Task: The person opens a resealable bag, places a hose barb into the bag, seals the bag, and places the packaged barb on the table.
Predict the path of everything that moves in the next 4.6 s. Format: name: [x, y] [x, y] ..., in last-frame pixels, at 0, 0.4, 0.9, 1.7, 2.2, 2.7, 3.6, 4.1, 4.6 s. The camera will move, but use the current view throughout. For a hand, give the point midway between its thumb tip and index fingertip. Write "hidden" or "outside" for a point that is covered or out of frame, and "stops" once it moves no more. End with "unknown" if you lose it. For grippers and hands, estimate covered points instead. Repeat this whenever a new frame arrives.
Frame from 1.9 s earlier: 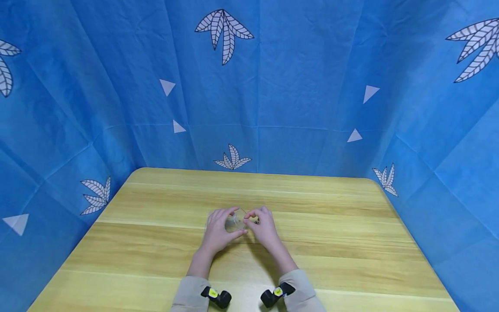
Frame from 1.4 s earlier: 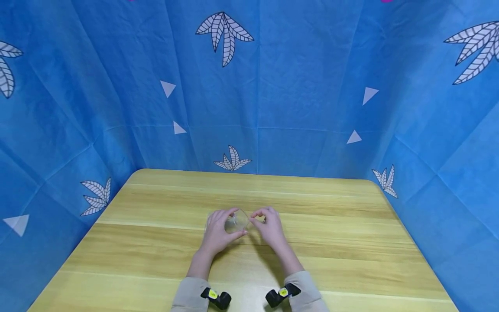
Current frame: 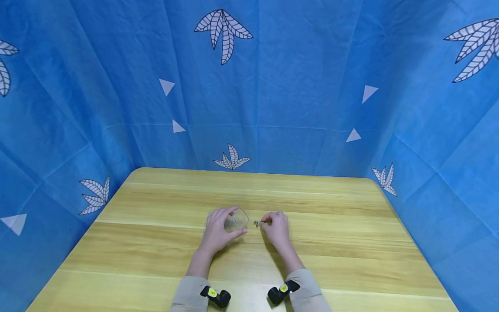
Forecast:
small metal hose barb: [260, 224] [260, 224] [261, 223] [258, 217] [250, 217] [244, 219] hidden hidden hidden
right hand: [262, 222] [262, 223] [262, 223] [260, 217] [253, 217] [246, 219] [253, 216] [262, 214] [260, 222]

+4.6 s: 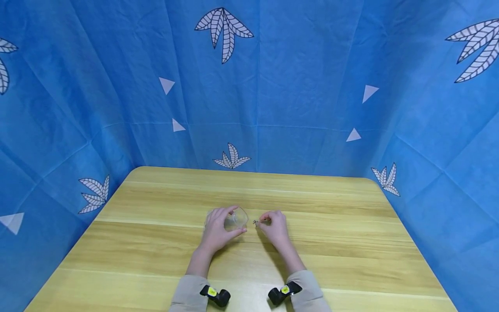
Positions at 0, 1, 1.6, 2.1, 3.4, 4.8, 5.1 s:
small metal hose barb: [257, 224] [256, 225] [257, 218] [251, 214] [244, 217] hidden hidden
right hand: [260, 222] [258, 225] [259, 218] [254, 214] [247, 215] [258, 221] [258, 222]

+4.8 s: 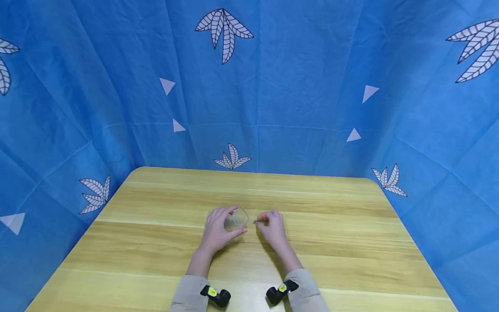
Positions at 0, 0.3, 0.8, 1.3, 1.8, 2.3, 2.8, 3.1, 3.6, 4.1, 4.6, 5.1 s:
small metal hose barb: [254, 223] [254, 223] [254, 223] [255, 224] [258, 219] [254, 215] [246, 217] [244, 219] hidden hidden hidden hidden
right hand: [259, 221] [258, 222] [258, 223] [258, 224] [259, 220] [256, 215] [248, 217] [246, 219] [249, 217] [258, 212] [257, 217] [256, 218]

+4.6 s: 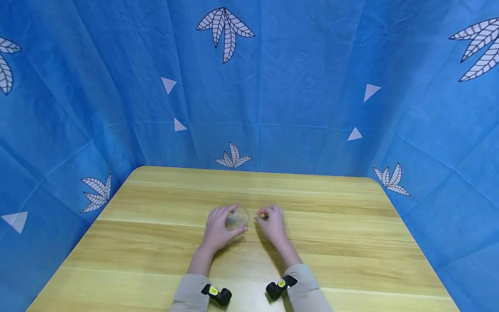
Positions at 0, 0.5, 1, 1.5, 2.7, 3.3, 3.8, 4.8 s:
small metal hose barb: [255, 218] [255, 218] [256, 217] [257, 218] [249, 215] [241, 219] hidden hidden
right hand: [258, 216] [257, 217] [257, 219] [258, 219] [250, 216] [247, 218] [253, 214] [267, 214]

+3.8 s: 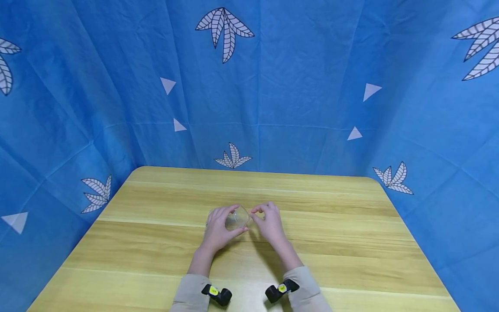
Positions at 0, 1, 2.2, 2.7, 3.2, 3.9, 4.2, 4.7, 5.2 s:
small metal hose barb: [265, 217] [265, 217] [264, 218] [265, 218] [261, 215] [250, 214] [246, 216] [243, 221] hidden
right hand: [253, 214] [267, 214] [266, 218] [266, 219] [262, 216] [251, 215] [248, 216] [247, 218] [253, 215]

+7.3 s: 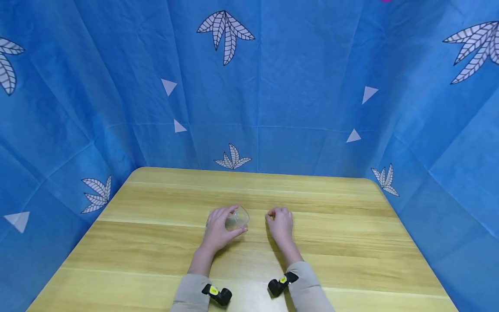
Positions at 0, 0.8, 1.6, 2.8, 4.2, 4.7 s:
small metal hose barb: [267, 215] [266, 216] [253, 212] [246, 216] hidden hidden
left hand: [245, 217] [245, 216] [245, 216] [245, 216] [240, 212] [237, 211]
right hand: [269, 215] [267, 216] [254, 212] [249, 216] [252, 212] [253, 208]

